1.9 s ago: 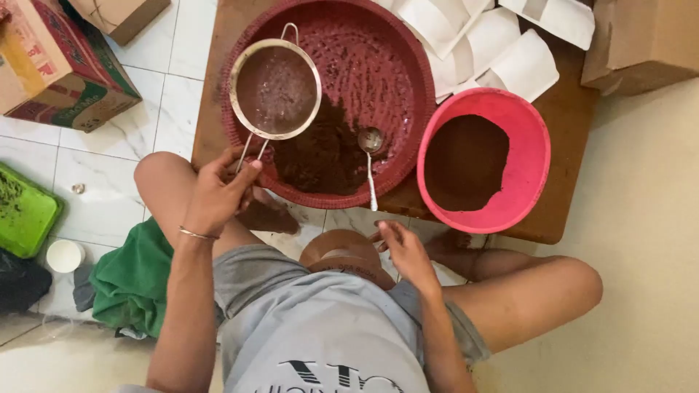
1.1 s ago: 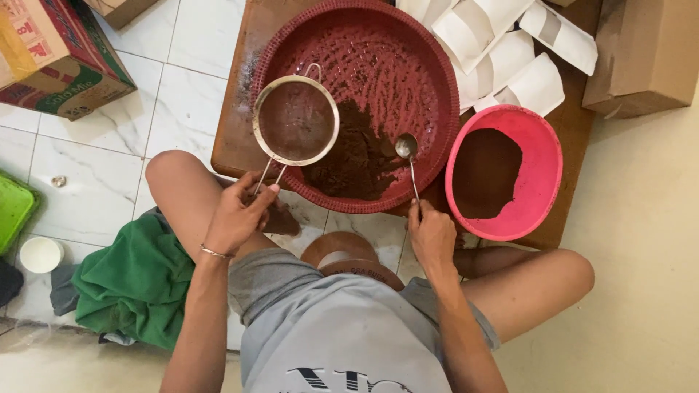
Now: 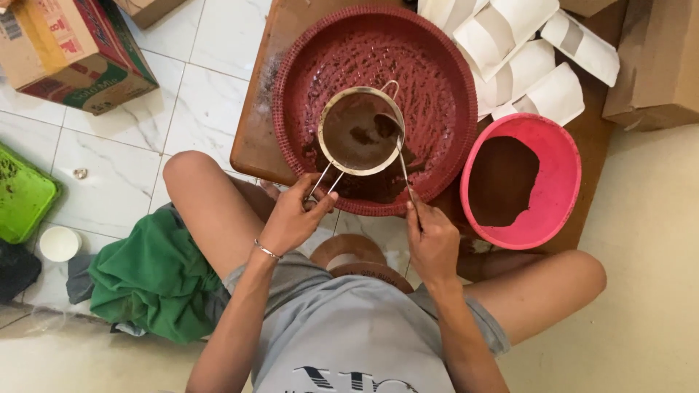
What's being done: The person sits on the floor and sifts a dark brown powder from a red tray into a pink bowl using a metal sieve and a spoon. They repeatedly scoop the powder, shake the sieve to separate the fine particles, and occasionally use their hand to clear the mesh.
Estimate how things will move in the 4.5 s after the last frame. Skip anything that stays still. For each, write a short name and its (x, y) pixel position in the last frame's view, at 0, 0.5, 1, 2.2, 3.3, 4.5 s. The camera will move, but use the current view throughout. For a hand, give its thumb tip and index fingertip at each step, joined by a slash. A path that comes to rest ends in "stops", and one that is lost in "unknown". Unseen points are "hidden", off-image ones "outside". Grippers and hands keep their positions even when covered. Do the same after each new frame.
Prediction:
round metal mesh sieve: (360, 132) (368, 134) (337, 125) (358, 134) (320, 115) (321, 119)
metal spoon: (400, 151) (404, 149) (433, 168) (409, 144) (364, 206) (365, 201)
left hand: (332, 197)/(328, 179) (335, 199)/(334, 181) (313, 192)/(309, 177) (330, 199)/(327, 181) (298, 183)/(298, 170) (299, 187)/(298, 172)
right hand: (411, 204)/(409, 192) (423, 197)/(424, 178) (437, 205)/(438, 197) (420, 196)/(418, 182) (384, 251)/(376, 230) (386, 242)/(375, 225)

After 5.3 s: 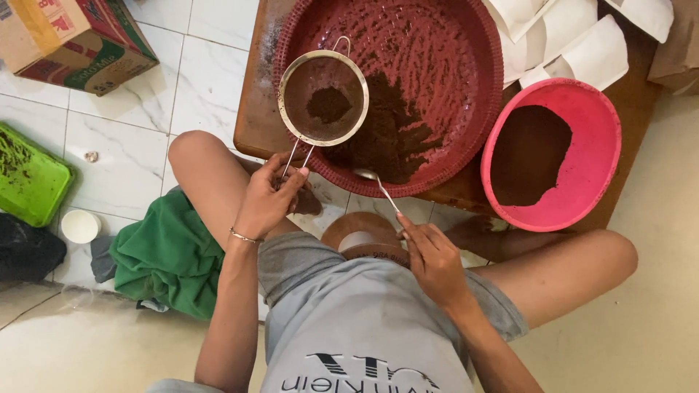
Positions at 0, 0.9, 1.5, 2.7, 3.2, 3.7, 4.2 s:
metal spoon: (381, 188) (387, 182) (406, 182) (419, 179) (413, 180) (392, 181) (379, 180)
right hand: (407, 232)/(395, 213) (417, 214)/(404, 200) (444, 213)/(425, 201) (461, 210)/(440, 202) (451, 209)/(432, 198) (429, 210)/(410, 198) (408, 214)/(394, 202)

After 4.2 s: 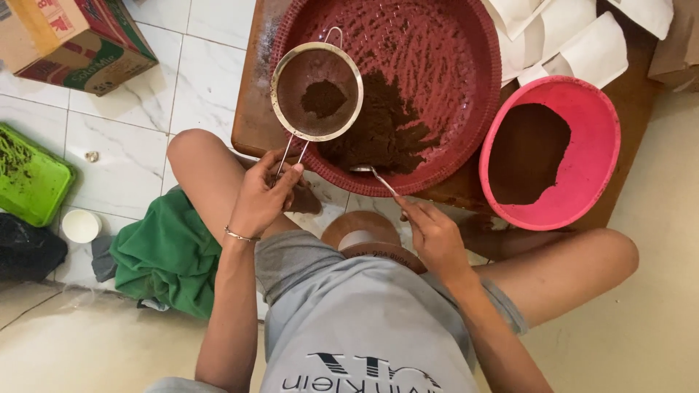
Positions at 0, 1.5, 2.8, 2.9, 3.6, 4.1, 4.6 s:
round metal mesh sieve: (317, 93) (310, 91) (320, 69) (315, 71) (406, 116) (543, 148) (583, 158)
metal spoon: (378, 177) (362, 178) (365, 154) (412, 147) (432, 189) stops
left hand: (297, 168)/(296, 153) (292, 167)/(291, 152) (289, 153)/(287, 135) (285, 155)/(285, 137) (361, 188)/(357, 169) (468, 198)/(472, 170) (504, 190)/(510, 159)
right hand: (407, 211)/(394, 199) (388, 217)/(376, 199) (382, 186)/(373, 165) (430, 183)/(423, 169) (525, 220)/(511, 178) (583, 160)/(617, 95) (617, 140)/(652, 104)

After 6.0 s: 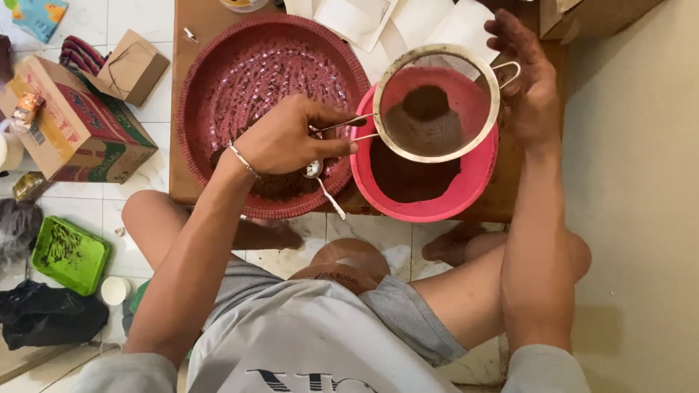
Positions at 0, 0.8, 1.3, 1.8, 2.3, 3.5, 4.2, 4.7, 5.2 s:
round metal mesh sieve: (436, 104) (451, 72) (455, 100) (452, 82) (453, 102) (432, 110) (221, 149) (189, 150) (197, 163)
metal spoon: (323, 188) (323, 188) (323, 188) (323, 188) (323, 188) (323, 188) (323, 188) (311, 182) (290, 195)
left hand: (345, 151)/(358, 122) (362, 131)/(371, 109) (362, 143)/(372, 119) (363, 133)/(369, 113) (363, 144)/(368, 116) (343, 152)/(353, 132) (203, 220)/(207, 204) (195, 220)/(194, 205) (199, 227)/(200, 212)
right hand: (495, 66)/(499, 19) (533, 91)/(522, 14) (541, 84)/(524, 12) (544, 88)/(524, 16) (539, 85)/(516, 15) (511, 94)/(496, 23) (351, 232)/(369, 214) (303, 201)/(322, 189) (282, 209)/(294, 205)

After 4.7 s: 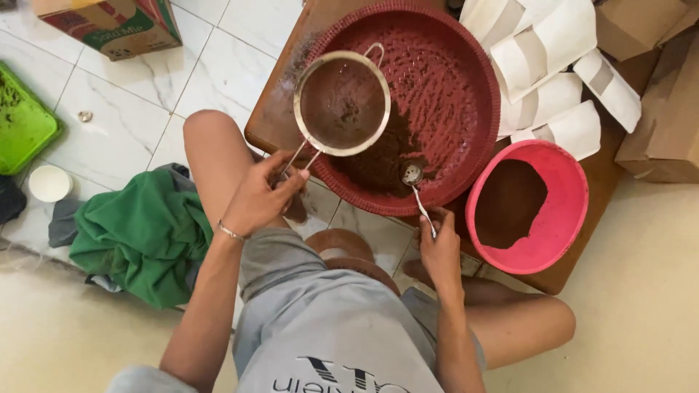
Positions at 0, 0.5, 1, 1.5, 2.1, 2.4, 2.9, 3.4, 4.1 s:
round metal mesh sieve: (342, 104) (318, 111) (323, 118) (336, 118) (378, 127) (394, 131) (365, 119) (360, 125) (379, 131)
metal spoon: (418, 196) (411, 205) (402, 190) (399, 189) (448, 158) (435, 151) (447, 179) (416, 188) (422, 145)
left hand: (302, 177)/(305, 159) (284, 181)/(286, 162) (286, 184)/(289, 167) (300, 185)/(304, 164) (338, 189)/(337, 167) (349, 190)/(350, 172) (327, 182)/(328, 162) (319, 187)/(322, 166) (336, 189)/(337, 170)
right hand: (420, 217)/(431, 211) (419, 223)/(415, 218) (415, 212)/(408, 206) (410, 211)/(403, 204) (457, 205)/(452, 183) (442, 201)/(447, 172) (451, 208)/(454, 190) (423, 214)/(419, 199) (430, 201)/(430, 171)

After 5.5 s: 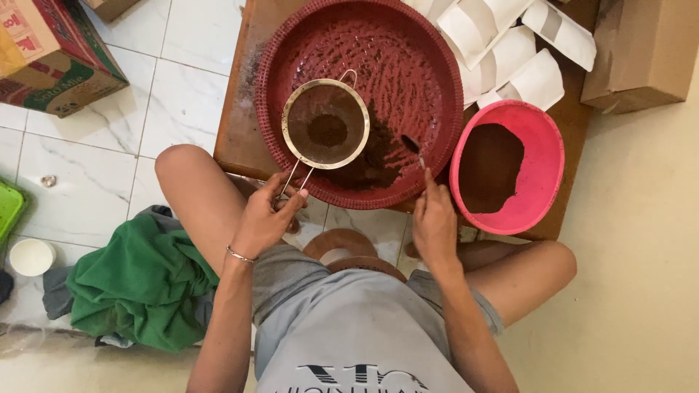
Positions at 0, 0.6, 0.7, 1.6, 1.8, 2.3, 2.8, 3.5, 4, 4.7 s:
metal spoon: (419, 157) (401, 175) (415, 164) (390, 176) (389, 152) (420, 150) (389, 166) (385, 178) (419, 155) (416, 159)
left hand: (303, 193)/(299, 174) (305, 195)/(302, 176) (305, 195)/(301, 175) (301, 196)/(299, 178) (297, 196)/(296, 175) (291, 192)/(289, 173) stops
right hand: (425, 197)/(427, 170) (409, 216)/(406, 186) (422, 205)/(423, 175) (400, 209)/(397, 184) (402, 203)/(399, 170) (419, 196)/(426, 166) (402, 208)/(399, 179) (400, 216)/(395, 188) (422, 195)/(425, 165) (424, 199)/(421, 171)

